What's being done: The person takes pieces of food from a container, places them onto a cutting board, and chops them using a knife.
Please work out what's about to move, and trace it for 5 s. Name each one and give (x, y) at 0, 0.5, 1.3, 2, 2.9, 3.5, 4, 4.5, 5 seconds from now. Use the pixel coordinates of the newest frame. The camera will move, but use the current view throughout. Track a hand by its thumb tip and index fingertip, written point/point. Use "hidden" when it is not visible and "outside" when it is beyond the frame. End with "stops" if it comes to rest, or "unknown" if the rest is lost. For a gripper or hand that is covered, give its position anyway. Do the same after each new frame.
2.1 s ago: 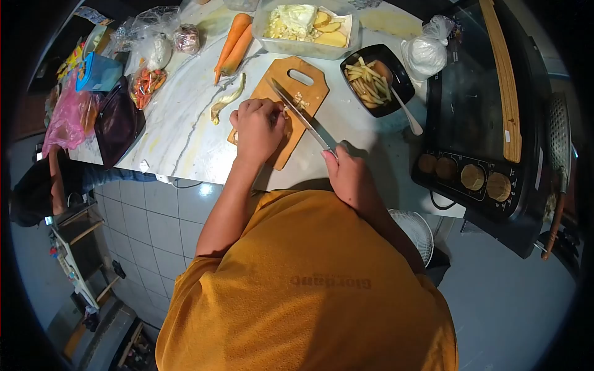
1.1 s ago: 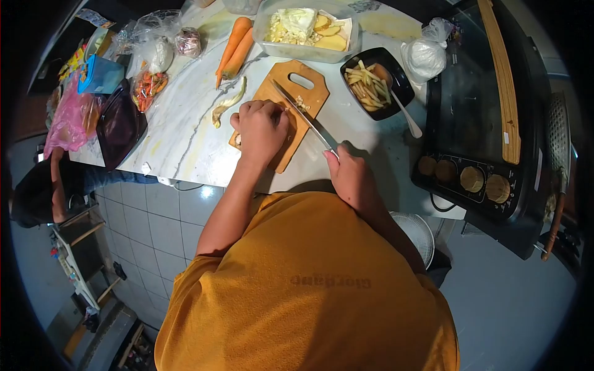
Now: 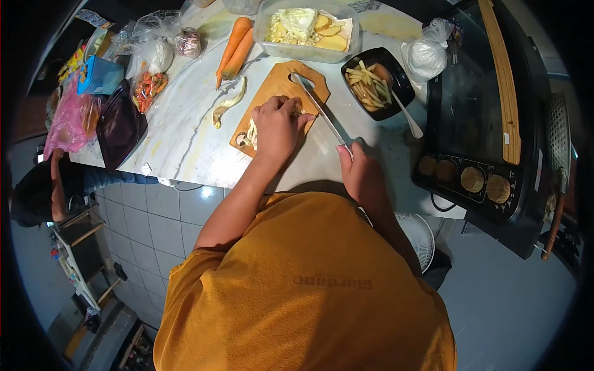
left hand: (311, 117)/(298, 102) (300, 109)/(297, 104) (276, 26)/(274, 28) (278, 26)/(275, 21) (294, 129)/(288, 107) (295, 117)/(290, 112) (286, 109)/(282, 109) (277, 20)/(272, 16) (284, 26)/(273, 22)

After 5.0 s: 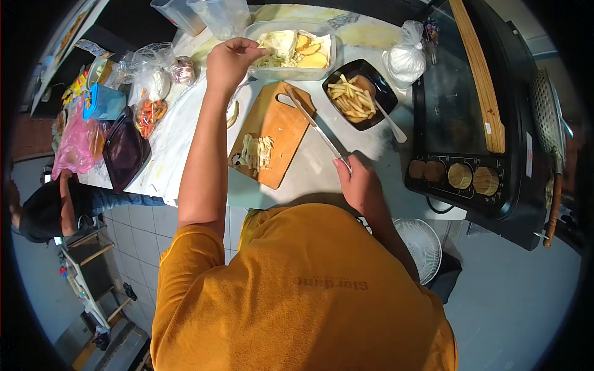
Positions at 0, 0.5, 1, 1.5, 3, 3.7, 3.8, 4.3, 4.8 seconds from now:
long kitchen knife: (317, 128) (319, 128) (318, 127) (308, 132) (305, 154) (320, 141) (319, 140) (306, 134) (299, 137)
bunch of pale vegetable strips: (256, 152) (256, 152) (256, 152) (260, 143) (252, 165) (273, 164) (278, 162) (291, 151) (289, 149)
left hand: (265, 51)/(255, 48) (258, 42)/(252, 42) (254, 63)/(250, 70) (273, 148)/(262, 136) (276, 151)/(270, 145) (275, 153)/(272, 143) (278, 150)/(276, 141) (285, 147)/(279, 137) (287, 144)/(280, 136)
right hand: (338, 163)/(347, 169) (339, 162)/(348, 168) (336, 159)/(346, 167) (327, 163)/(338, 170) (320, 196)/(328, 208) (335, 183)/(340, 192) (336, 178)/(342, 187) (327, 168)/(334, 176) (324, 167)/(330, 173)

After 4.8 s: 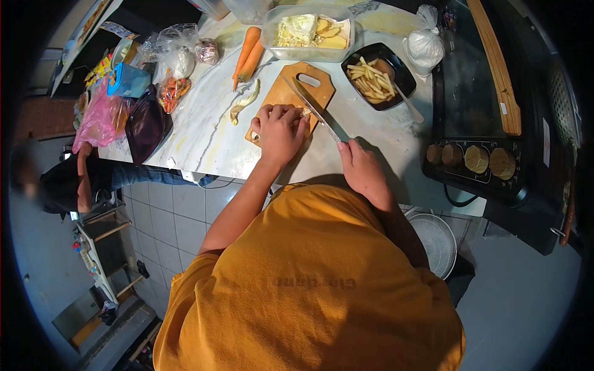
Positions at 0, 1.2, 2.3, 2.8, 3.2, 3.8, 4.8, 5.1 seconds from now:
right hand: (341, 144)/(347, 152) (336, 144)/(345, 150) (334, 143)/(343, 150) (331, 143)/(342, 150) (328, 141)/(339, 146) (335, 142)/(347, 149) (327, 147)/(339, 152) (325, 144)/(337, 149)

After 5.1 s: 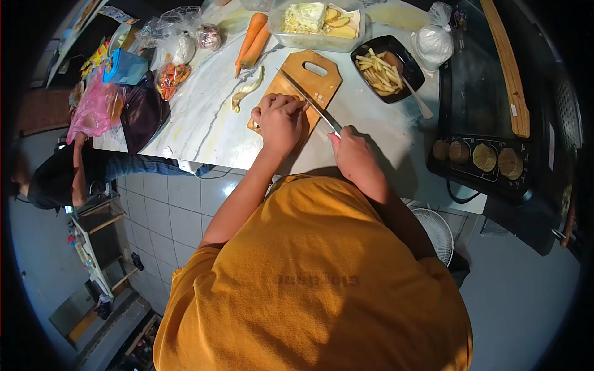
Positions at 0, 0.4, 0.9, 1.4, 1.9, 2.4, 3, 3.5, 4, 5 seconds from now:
long kitchen knife: (313, 104) (321, 102) (313, 103) (310, 103) (318, 102) (311, 103) (311, 100) (308, 105) (305, 104) (330, 94)
right hand: (331, 135)/(343, 141) (339, 134)/(351, 140) (333, 138)/(344, 142) (330, 135)/(340, 140) (335, 135)/(347, 141) (331, 138)/(342, 143) (331, 132)/(343, 138) (328, 138)/(340, 143) (325, 135)/(337, 141) (342, 123)/(353, 130)

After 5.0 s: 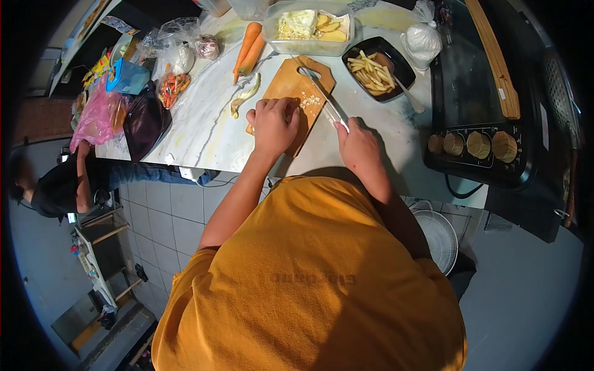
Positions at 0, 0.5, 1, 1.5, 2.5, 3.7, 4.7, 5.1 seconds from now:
long kitchen knife: (324, 96) (320, 98) (326, 94) (328, 95) (336, 90) (334, 94) (329, 100) (327, 102)
diced pale vegetable bits: (310, 101) (306, 104) (305, 102) (299, 72) (285, 16) hidden hidden hidden
left hand: (295, 112)/(293, 104) (306, 111)/(298, 90) (315, 105)/(305, 95) (305, 99)/(300, 95) (290, 20)/(283, 15) (318, 113)/(298, 99) (297, 122)/(291, 100) (304, 117)/(296, 103)
right hand: (337, 123)/(348, 130) (330, 127)/(342, 131) (340, 122)/(350, 129) (341, 124)/(351, 132) (350, 123)/(358, 132) (348, 126)/(355, 133) unknown

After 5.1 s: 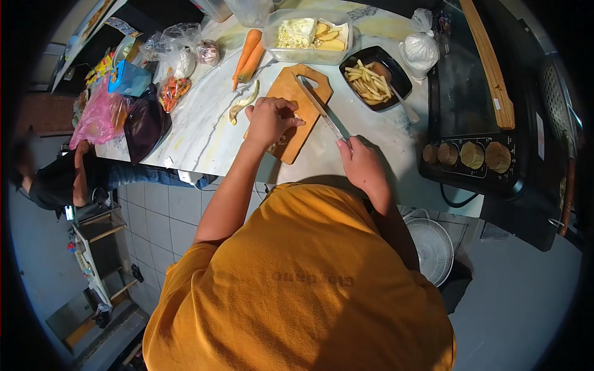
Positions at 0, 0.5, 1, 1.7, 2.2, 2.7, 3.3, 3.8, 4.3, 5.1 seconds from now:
long kitchen knife: (323, 111) (326, 110) (328, 111) (334, 106) (333, 106) (326, 108) (325, 110) stops
bunch of pale vegetable strips: (278, 144) (278, 144) (278, 144) (278, 144) (278, 144) (278, 144) (275, 128) (284, 127) (287, 126) (300, 115)
left hand: (300, 126)/(293, 111) (300, 117)/(298, 113) (295, 113)/(293, 111) (283, 34)/(280, 24) (283, 43)/(276, 34) (280, 126)/(275, 117) (276, 129)/(278, 119) (286, 130)/(282, 122) (288, 128)/(285, 122) (304, 119)/(298, 107)

